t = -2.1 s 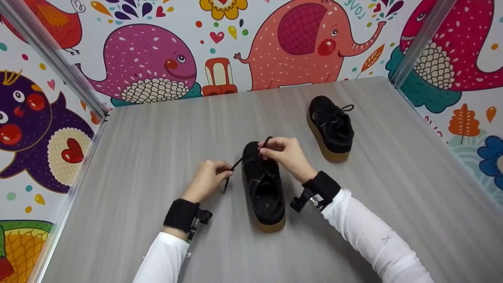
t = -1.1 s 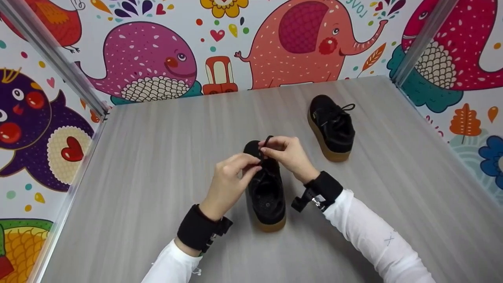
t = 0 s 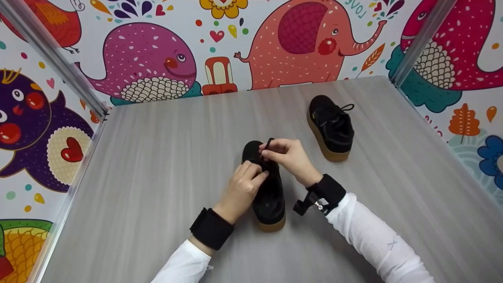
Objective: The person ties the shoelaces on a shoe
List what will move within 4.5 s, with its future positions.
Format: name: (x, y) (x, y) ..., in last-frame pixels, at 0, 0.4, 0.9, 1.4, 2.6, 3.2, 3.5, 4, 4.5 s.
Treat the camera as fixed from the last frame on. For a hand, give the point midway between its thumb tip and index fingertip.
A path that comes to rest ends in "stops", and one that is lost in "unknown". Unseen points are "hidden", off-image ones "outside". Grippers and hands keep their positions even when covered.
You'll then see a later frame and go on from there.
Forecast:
black shoelace: (263, 160) (262, 161) (261, 160) (261, 161) (256, 165) (256, 166) (257, 169) (260, 170) (260, 172)
left hand: (266, 177) (263, 175) (258, 169) (260, 171) (221, 172) (210, 182) (205, 184) (192, 187) (187, 194)
right hand: (261, 154) (261, 154) (261, 154) (261, 154) (264, 155) (268, 159) (273, 158) (280, 161) (288, 170)

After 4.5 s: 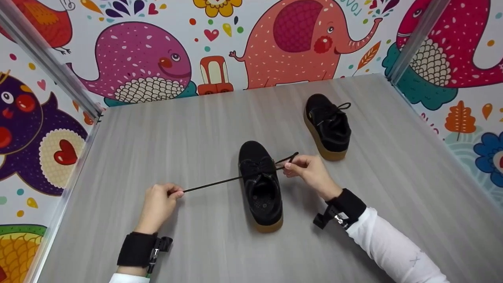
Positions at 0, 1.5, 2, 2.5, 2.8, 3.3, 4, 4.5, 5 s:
black shoelace: (257, 172) (258, 172) (257, 171) (258, 170) (258, 170) (257, 167) (260, 160) stops
left hand: (183, 196) (201, 208) (229, 186) (242, 180) (242, 181) (244, 171) (258, 165) (263, 164) (260, 161)
right hand: (285, 170) (279, 168) (270, 163) (265, 160) (264, 160) (263, 158) (258, 156) stops

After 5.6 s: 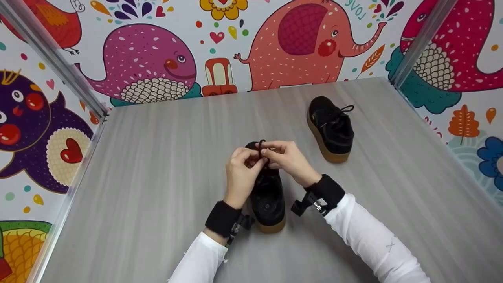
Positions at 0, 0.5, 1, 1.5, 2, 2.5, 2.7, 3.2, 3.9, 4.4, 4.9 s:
black shoelace: (262, 156) (262, 159) (260, 160) (253, 164) (251, 164) (251, 164) (252, 166) (256, 166) (256, 165) (259, 162) (262, 161)
left hand: (264, 161) (264, 162) (260, 160) (243, 159) (228, 169) (230, 175) (229, 173) (249, 169) (249, 167) (255, 161) (259, 160)
right hand: (260, 152) (262, 166) (260, 168) (260, 166) stops

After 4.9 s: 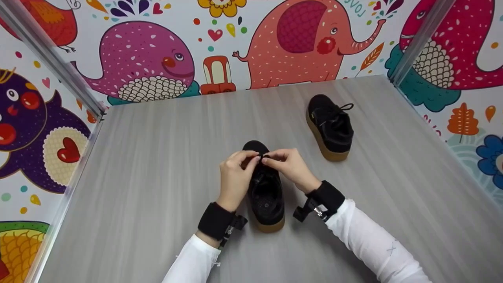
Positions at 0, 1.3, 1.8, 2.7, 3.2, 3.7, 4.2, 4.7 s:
left hand: (258, 159) (261, 165) (261, 165) (263, 171) (261, 167) stops

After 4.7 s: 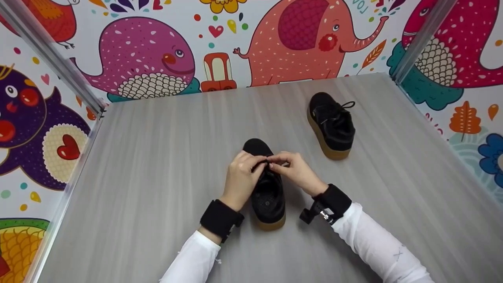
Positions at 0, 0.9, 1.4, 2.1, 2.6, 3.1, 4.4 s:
black shoelace: (267, 163) (267, 162) (265, 164) (264, 167) (262, 170) (263, 172) (263, 175)
left hand: (265, 163) (268, 164) (260, 165) (248, 172) (239, 177) (238, 178) (237, 182)
right hand: (267, 167) (269, 167) (270, 167) (283, 168) (288, 171) (289, 174) (292, 178)

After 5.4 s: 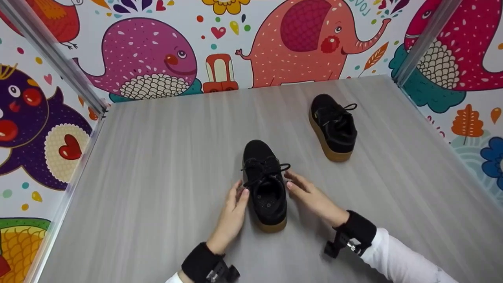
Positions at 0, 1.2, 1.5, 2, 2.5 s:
black sneaker with tan sole: (265, 186) (277, 176) (297, 153) (357, 113) (378, 110)
black shoelace: (265, 173) (280, 163) (299, 143) (366, 96) (387, 94)
left hand: (244, 187) (271, 179) (285, 159) (297, 158) (282, 167)
right hand: (286, 181) (294, 173) (316, 155) (377, 116) (397, 107)

